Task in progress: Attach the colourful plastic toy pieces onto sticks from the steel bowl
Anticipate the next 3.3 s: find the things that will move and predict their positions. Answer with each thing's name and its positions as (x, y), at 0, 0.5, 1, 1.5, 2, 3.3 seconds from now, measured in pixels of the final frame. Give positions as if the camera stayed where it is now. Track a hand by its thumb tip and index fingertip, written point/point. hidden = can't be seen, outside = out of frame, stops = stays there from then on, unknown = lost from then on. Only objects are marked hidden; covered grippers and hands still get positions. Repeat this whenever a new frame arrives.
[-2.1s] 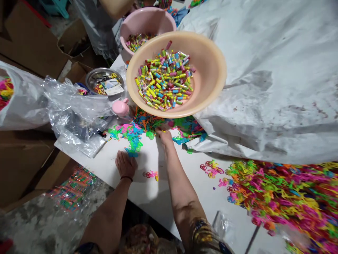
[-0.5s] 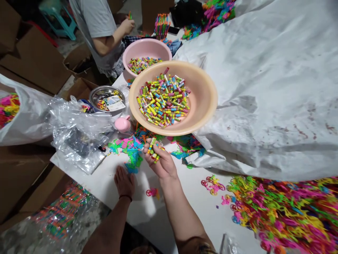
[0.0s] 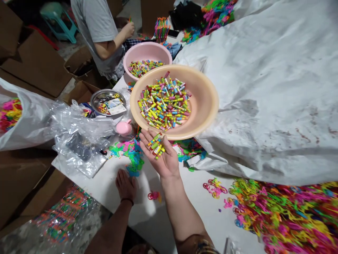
handful of colourful sticks: (157, 145) (157, 142) (158, 128) hidden hidden hidden
right hand: (162, 134)/(150, 129) (164, 131)/(151, 125) (158, 119)/(155, 111) (150, 107)/(150, 96) (145, 175)/(150, 156) (195, 247)/(191, 238)

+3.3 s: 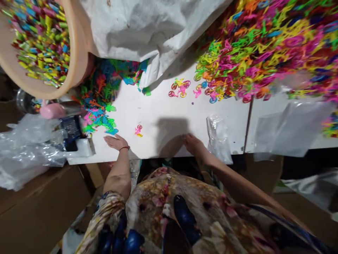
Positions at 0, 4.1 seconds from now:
left hand: (116, 135)/(107, 136) (180, 146)/(181, 138)
right hand: (185, 140)/(182, 137) (235, 177)/(232, 181)

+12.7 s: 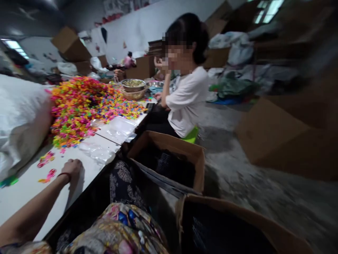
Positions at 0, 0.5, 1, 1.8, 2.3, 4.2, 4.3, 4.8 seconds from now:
narrow bundle of clear plastic bags: (98, 152) (96, 152) (84, 149) (92, 138) (90, 139) (90, 134) stops
steel bowl of sticks: (133, 85) (133, 85) (133, 85) (133, 85) hidden hidden (94, 118) (85, 120)

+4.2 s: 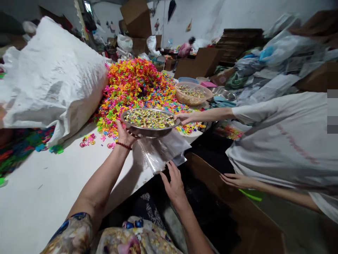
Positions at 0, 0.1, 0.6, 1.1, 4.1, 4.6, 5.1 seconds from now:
narrow bundle of clear plastic bags: (152, 155) (152, 155) (152, 155) (146, 152) (115, 161) (138, 150) (140, 150)
steel bowl of sticks: hidden (149, 121) (143, 123) (63, 153) (155, 119) stops
right hand: (163, 173)/(166, 162) (165, 174)/(169, 162) (161, 174)/(165, 162) (145, 169)/(152, 154) (125, 171)/(124, 155) (144, 161)/(145, 149) (145, 163)/(146, 149)

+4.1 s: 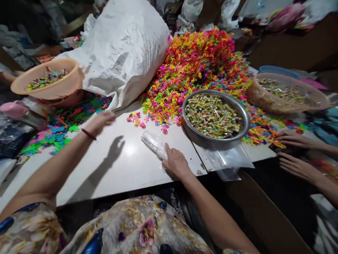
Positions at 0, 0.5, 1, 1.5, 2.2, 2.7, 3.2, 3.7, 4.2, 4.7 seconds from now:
pink and yellow toy bicycle: (140, 123) (140, 123) (140, 123) (140, 123) (140, 123) (142, 124) (134, 132) (133, 145) (135, 160) (140, 168)
narrow bundle of clear plastic bags: (156, 147) (182, 145) (182, 145) (183, 145) (190, 150) stops
few striped sticks: hidden hidden hidden hidden hidden hidden (203, 115) (151, 152) (151, 166) (153, 169)
left hand: (124, 123)/(123, 127) (172, 126)/(170, 127) (179, 125)/(173, 119) (173, 121)/(169, 121) (139, 132)/(138, 128) (142, 126)/(143, 123) (138, 133)/(135, 132) (135, 142)/(133, 144) (136, 155)/(135, 155) (141, 158)/(140, 163)
right hand: (164, 160)/(166, 144) (187, 158)/(190, 146) (186, 160)/(191, 147) (185, 159)/(191, 146) (202, 126)/(206, 119) (194, 119)/(195, 117) (199, 111)/(197, 110) (147, 151)/(145, 152) (146, 165)/(150, 166) (146, 167)/(145, 164)

